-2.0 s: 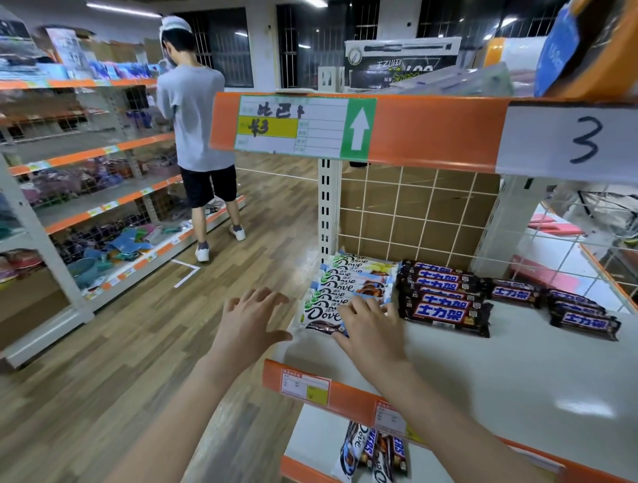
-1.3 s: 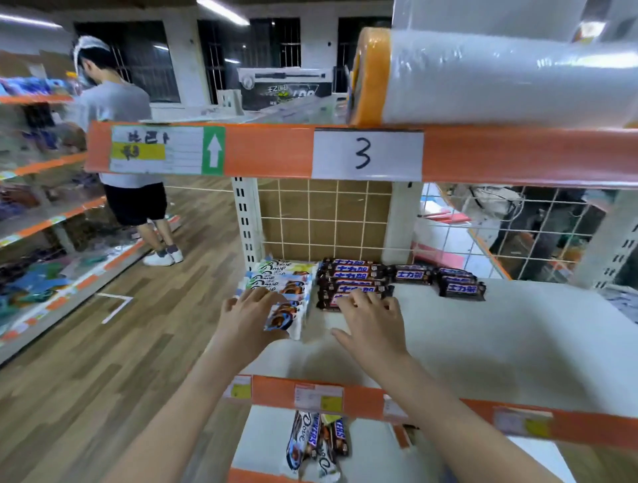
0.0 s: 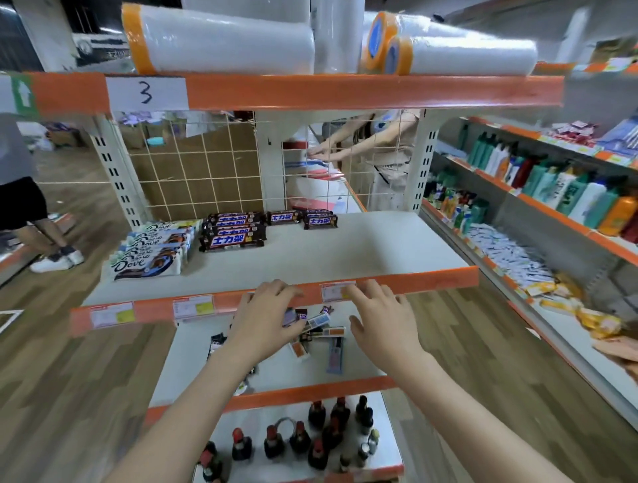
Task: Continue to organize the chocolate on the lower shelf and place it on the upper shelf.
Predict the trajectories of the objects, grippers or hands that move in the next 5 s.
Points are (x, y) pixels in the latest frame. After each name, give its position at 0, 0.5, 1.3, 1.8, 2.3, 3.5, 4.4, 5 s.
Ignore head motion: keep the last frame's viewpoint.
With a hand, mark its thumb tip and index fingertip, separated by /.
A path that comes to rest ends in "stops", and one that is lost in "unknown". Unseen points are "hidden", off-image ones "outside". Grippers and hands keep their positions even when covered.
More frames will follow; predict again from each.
white and blue Dove bar: (215, 349) (215, 349) (215, 349) (215, 349) (215, 349) (214, 360) (238, 360) (262, 365)
left hand: (306, 314)/(304, 288) (300, 384)/(296, 355) (251, 429)/(248, 400) (239, 425)/(235, 405) (220, 404)/(218, 386) (216, 383)/(204, 379) (249, 400)/(244, 380) (242, 381)/(232, 380)
right hand: (359, 333)/(350, 301) (367, 407)/(352, 370) (305, 432)/(295, 405) (273, 428)/(263, 408) (249, 391)/(243, 372) (230, 376)/(225, 366) (251, 371)/(251, 355) (269, 375)/(275, 360)

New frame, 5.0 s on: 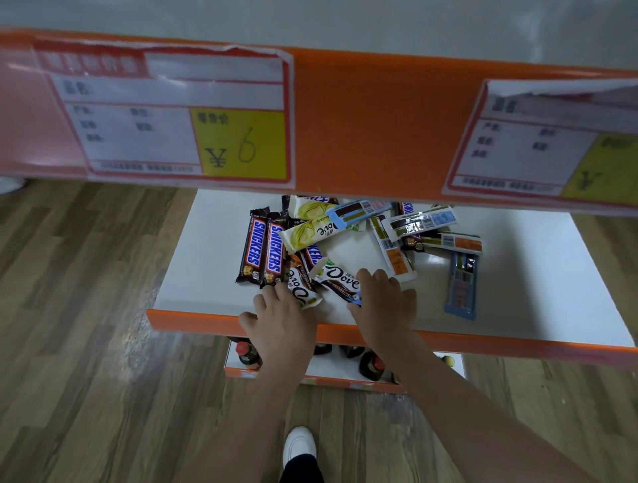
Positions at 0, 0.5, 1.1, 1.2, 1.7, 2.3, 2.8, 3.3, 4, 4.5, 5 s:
white and blue Dove bar: (340, 282) (358, 293) (385, 294) (385, 295) (391, 297) (411, 323) (447, 373) (501, 465) hidden hidden hidden
white and brown Dove bar: (300, 287) (294, 275) (309, 279) (311, 278) (307, 288) (334, 328) (368, 390) (384, 480) hidden hidden hidden
left hand: (304, 299)/(286, 293) (300, 291)/(271, 278) (312, 291)/(292, 272) (310, 290)/(291, 274) (310, 300)/(287, 292) (330, 341)/(307, 325) (364, 390)/(345, 344) outside/(346, 435) unknown
right hand: (348, 297)/(360, 273) (364, 303)/(376, 279) (393, 304)/(397, 276) (395, 305)/(399, 277) (410, 335)/(413, 301) (434, 346)/(439, 315) (483, 408)/(484, 364) outside/(557, 443) unknown

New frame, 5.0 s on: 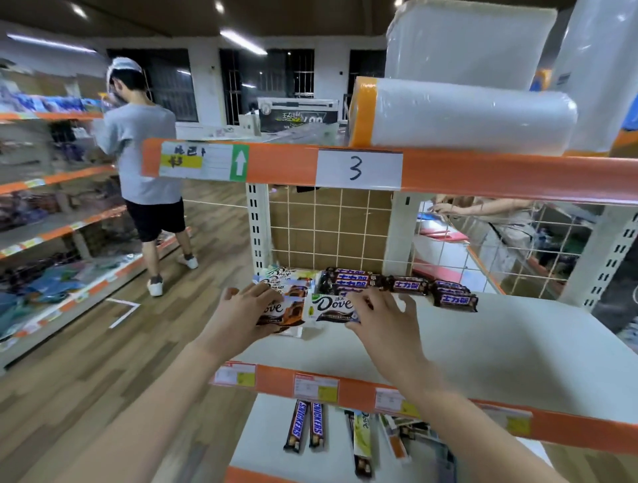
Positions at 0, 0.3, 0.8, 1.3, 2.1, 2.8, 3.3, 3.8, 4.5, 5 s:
white and blue Dove bar: (337, 308) (308, 322) (297, 324) (300, 323) (254, 329) (256, 329) (268, 329) (259, 324) stops
white and brown Dove bar: (279, 312) (263, 318) (254, 319) (256, 316) (260, 313) (260, 313) (260, 313) hidden hidden hidden
left hand: (278, 327)/(281, 300) (263, 334)/(269, 307) (259, 334)/(265, 309) (261, 332)/(267, 307) (221, 340)/(221, 307) (237, 329)/(239, 304) (260, 323)/(263, 296) (331, 335)/(338, 307) (414, 410)/(419, 375) outside/(411, 475)
right hand: (351, 328)/(358, 299) (324, 341)/(330, 311) (310, 341)/(317, 312) (310, 340)/(318, 314) (260, 354)/(269, 326) (263, 355)/(271, 326) (294, 336)/(303, 305) (377, 365)/(387, 335) (478, 456)/(479, 418) outside

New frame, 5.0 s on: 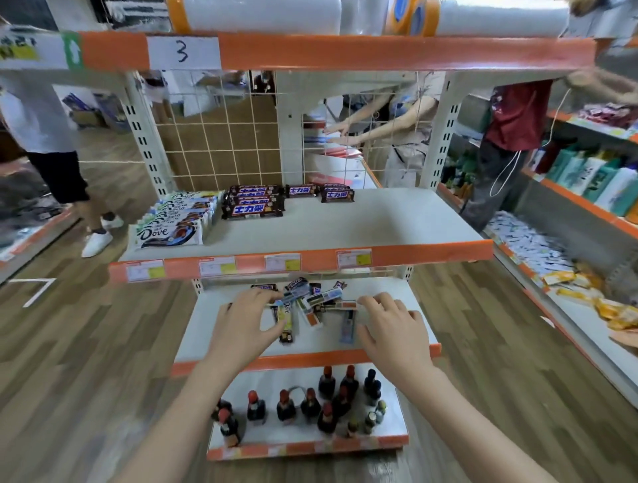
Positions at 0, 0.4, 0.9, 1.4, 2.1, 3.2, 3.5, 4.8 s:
brown Snickers bar: (228, 323) (228, 323) (228, 323) (228, 323) (231, 316) (245, 326) (251, 327) (266, 340)
brown Snickers bar: (245, 318) (245, 318) (245, 318) (245, 318) (245, 314) (263, 323) (263, 322) (299, 325)
left hand: (287, 316)/(283, 293) (290, 367)/(287, 343) (278, 362)/(276, 345) (264, 365)/(263, 351) (239, 342)/(233, 335) (248, 344)/(241, 345) (254, 349)/(250, 341) (264, 350)/(261, 336)
right hand: (365, 323)/(363, 304) (365, 368)/(362, 346) (339, 370)/(337, 350) (308, 356)/(302, 339) (250, 338)/(240, 320) (267, 329)/(273, 328) (269, 328)/(274, 322) (318, 339)/(309, 317)

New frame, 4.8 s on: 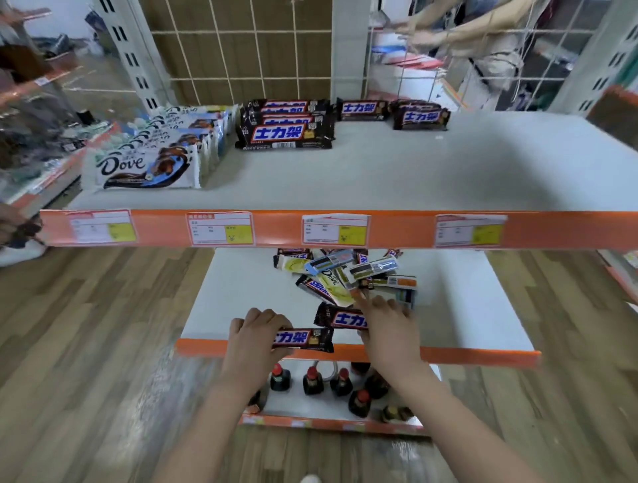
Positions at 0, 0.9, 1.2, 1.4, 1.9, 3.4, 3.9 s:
brown Snickers bar: (297, 339) (362, 369) (348, 326) (333, 274) (302, 152) (284, 139) (257, 134)
brown Snickers bar: (346, 319) (511, 391) (517, 338) (501, 279) (429, 151) (355, 136) (309, 134)
left hand: (293, 347)/(291, 328) (346, 399)/(344, 359) (337, 353)/(329, 313) (326, 303)/(318, 261) (296, 175)/(284, 136) (285, 141)/(277, 118) (257, 137)/(250, 105)
right hand: (372, 340)/(359, 305) (537, 464)/(524, 410) (529, 391)/(523, 338) (521, 333)/(517, 281) (452, 204)/(451, 153) (368, 173)/(369, 137) (318, 131)/(312, 102)

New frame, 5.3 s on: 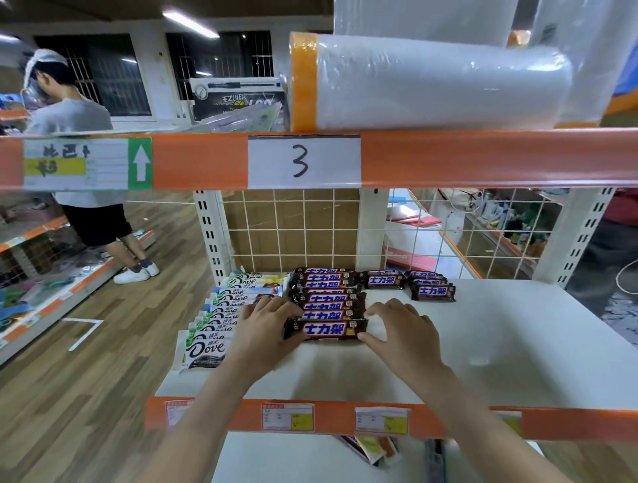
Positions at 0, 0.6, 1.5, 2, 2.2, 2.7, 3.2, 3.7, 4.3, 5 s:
light blue chocolate bar: (436, 461) (436, 461) (436, 461) (436, 461) (436, 461) (436, 461) (436, 461) (436, 461) (435, 462) (421, 461)
left hand: (306, 329)/(302, 310) (394, 390)/(388, 366) outside outside outside outside outside outside outside/(375, 451) outside/(387, 468)
right hand: (355, 326)/(364, 304) (480, 391)/(468, 360) outside outside outside outside outside outside outside/(433, 462) (420, 475)/(433, 452)

